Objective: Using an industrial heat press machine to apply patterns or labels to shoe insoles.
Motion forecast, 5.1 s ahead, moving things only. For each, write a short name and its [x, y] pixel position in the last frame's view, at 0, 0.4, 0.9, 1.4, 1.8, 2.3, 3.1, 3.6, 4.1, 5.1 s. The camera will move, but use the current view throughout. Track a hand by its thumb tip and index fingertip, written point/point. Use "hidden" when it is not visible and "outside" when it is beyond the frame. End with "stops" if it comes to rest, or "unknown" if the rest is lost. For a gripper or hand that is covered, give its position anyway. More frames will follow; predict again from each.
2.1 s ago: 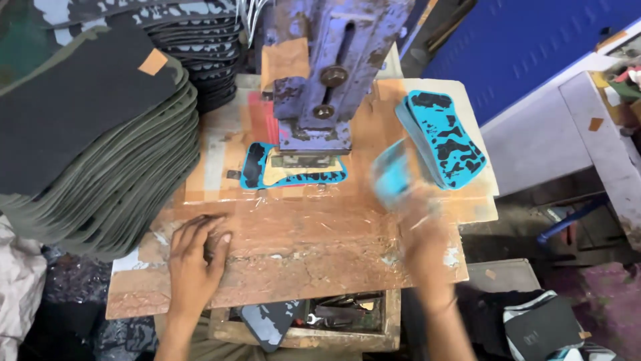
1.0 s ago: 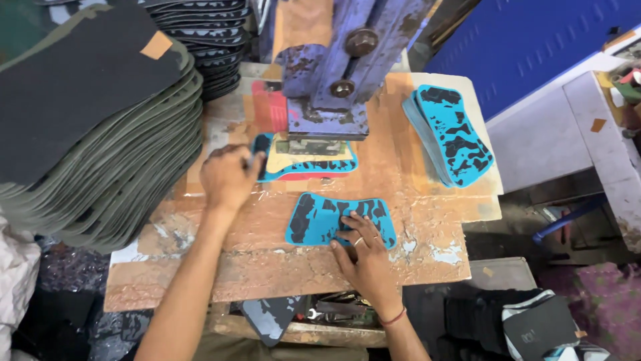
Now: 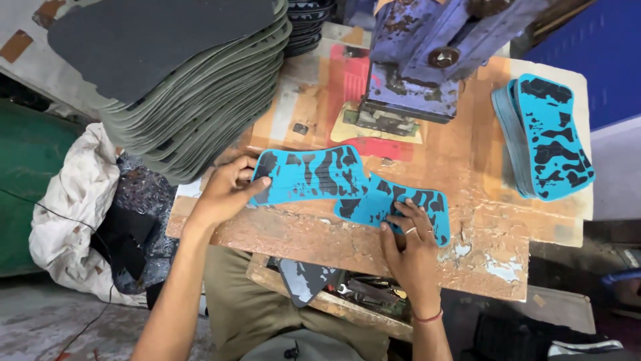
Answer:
blue and black patterned insole: [306, 175] [308, 178] [306, 188] [309, 193] [309, 193] [309, 193] [309, 193] [309, 193] [250, 211] [255, 217]
blue and black patterned insole: [391, 209] [391, 209] [391, 209] [391, 209] [391, 209] [391, 209] [391, 209] [391, 209] [357, 133] [356, 133]
left hand: [268, 184]/[267, 173] [267, 185]/[270, 171] [268, 191]/[272, 177] [241, 203]/[231, 170] [230, 255]/[221, 233] [228, 245]/[227, 230] [231, 245]/[228, 229] [311, 237]/[307, 198] [275, 183]/[270, 139] [292, 140]/[304, 121]
right hand: [385, 224]/[391, 219] [384, 226]/[390, 220] [388, 223]/[394, 223] [441, 255]/[447, 253] [451, 288]/[459, 284] [455, 289]/[457, 281] [455, 285]/[461, 274] [393, 261]/[407, 239] [314, 180]/[331, 135] [312, 175]/[325, 142]

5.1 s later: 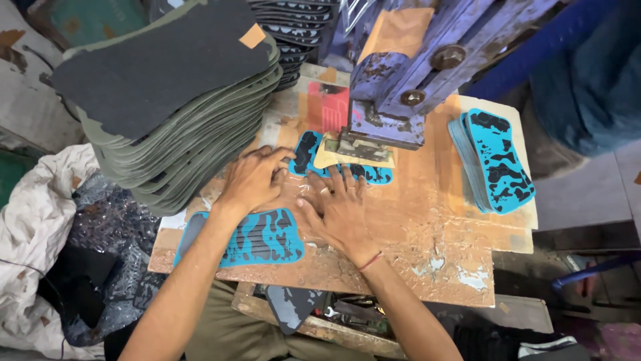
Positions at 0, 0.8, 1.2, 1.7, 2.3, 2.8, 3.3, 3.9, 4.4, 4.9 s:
blue and black patterned insole: [340, 164] [349, 169] [349, 169] [349, 169] [349, 169] [318, 183] [277, 215] [275, 213] [252, 237] [252, 239]
blue and black patterned insole: [499, 160] [499, 160] [501, 159] [390, 238] [378, 230] [377, 228] [377, 228] [377, 228] [378, 228] [362, 159]
left hand: [281, 172]/[292, 155] [273, 234]/[267, 208] [273, 233]/[266, 207] [274, 232]/[267, 206] [298, 169]/[284, 146] [279, 187]/[265, 192] [224, 224]/[225, 213] [242, 221]/[229, 201] [216, 244]/[217, 239] [221, 241]/[223, 230]
right hand: [301, 205]/[312, 173] [344, 266]/[350, 242] [478, 172]/[511, 158] [383, 271]/[394, 251] [375, 249]/[383, 240] [378, 246]/[384, 237] [375, 245]/[382, 238] [374, 244]/[381, 236] [355, 267]/[363, 236] [323, 201]/[342, 165]

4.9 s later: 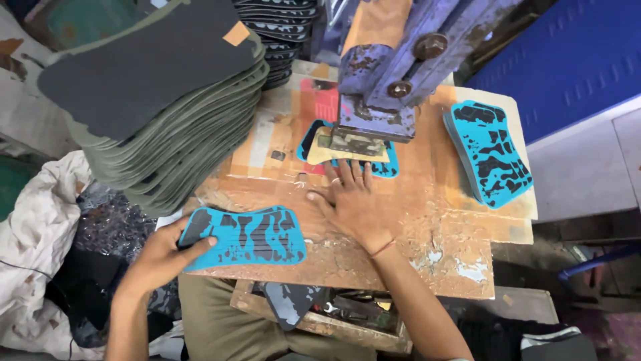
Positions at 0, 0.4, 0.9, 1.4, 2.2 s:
blue and black patterned insole: [349, 152] [400, 198] [412, 215] stops
left hand: [212, 241]/[213, 230] [292, 218]/[277, 187] [307, 197]/[310, 176] [299, 203]/[310, 179] [277, 228]/[274, 207]
right hand: [311, 196]/[328, 159] [358, 224]/[380, 198] [381, 235]/[398, 216] [381, 235]/[398, 217] [391, 242]/[408, 225]

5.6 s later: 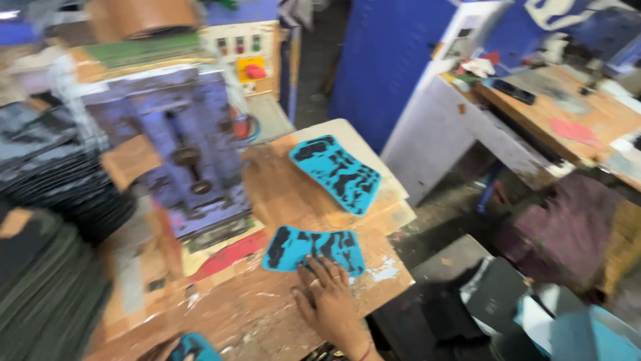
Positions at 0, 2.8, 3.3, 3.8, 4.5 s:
left hand: [190, 351]/[179, 334] [180, 352]/[164, 337] [182, 349]/[167, 334] [178, 351]/[163, 336] [175, 353]/[160, 337]

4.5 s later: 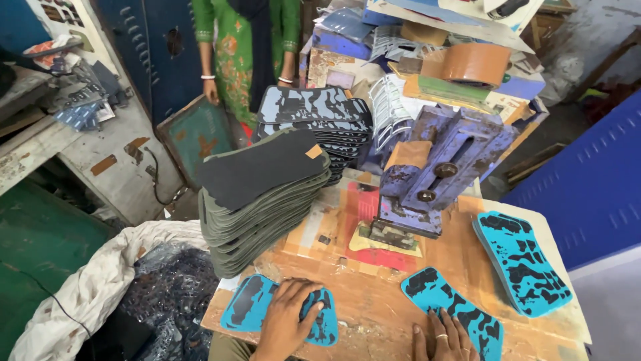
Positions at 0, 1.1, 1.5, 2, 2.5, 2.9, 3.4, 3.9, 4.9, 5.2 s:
blue and black patterned insole: [453, 311] [453, 311] [453, 311] [453, 311] [453, 311] [453, 311] [406, 267] [367, 242] stops
left hand: [320, 305]/[319, 285] [324, 308]/[323, 288] [323, 310]/[322, 290] [322, 310]/[320, 291] [322, 315]/[319, 294] [318, 321]/[315, 302] [315, 290]/[315, 261] [324, 255]/[335, 244] [335, 253]/[336, 238] [330, 255]/[333, 245]
right hand: [418, 328]/[434, 314] [418, 330]/[433, 314] [419, 333]/[433, 317] [419, 334]/[433, 318] [419, 338]/[433, 320] [416, 344]/[428, 325] [381, 309]/[403, 275] [342, 301]/[356, 263] [420, 284]/[426, 273] [413, 289]/[414, 278]

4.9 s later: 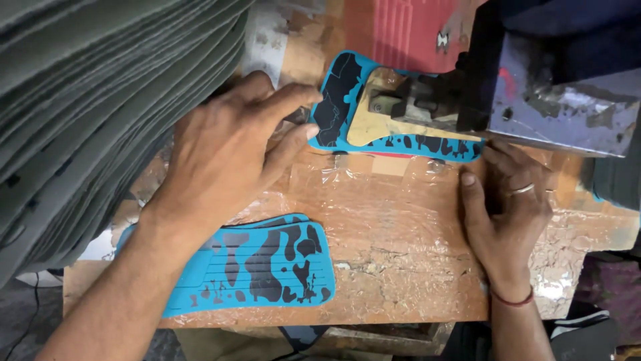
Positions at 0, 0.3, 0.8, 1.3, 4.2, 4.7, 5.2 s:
blue and black patterned insole: [228, 269] [228, 269] [228, 269] [228, 269] [228, 269] [228, 269] [222, 253]
blue and black patterned insole: [397, 118] [393, 113] [387, 121] [393, 131] stops
left hand: [312, 133]/[314, 95] [302, 134]/[307, 107] [288, 141]/[299, 124] [308, 167]/[293, 138] outside [226, 312]/[182, 214] [213, 290]/[184, 198]
right hand: [470, 171]/[488, 153] [452, 175]/[460, 160] [443, 183]/[442, 167] [439, 183]/[446, 173] [441, 180]/[443, 174] [433, 188]/[436, 181] [296, 276]/[302, 221]

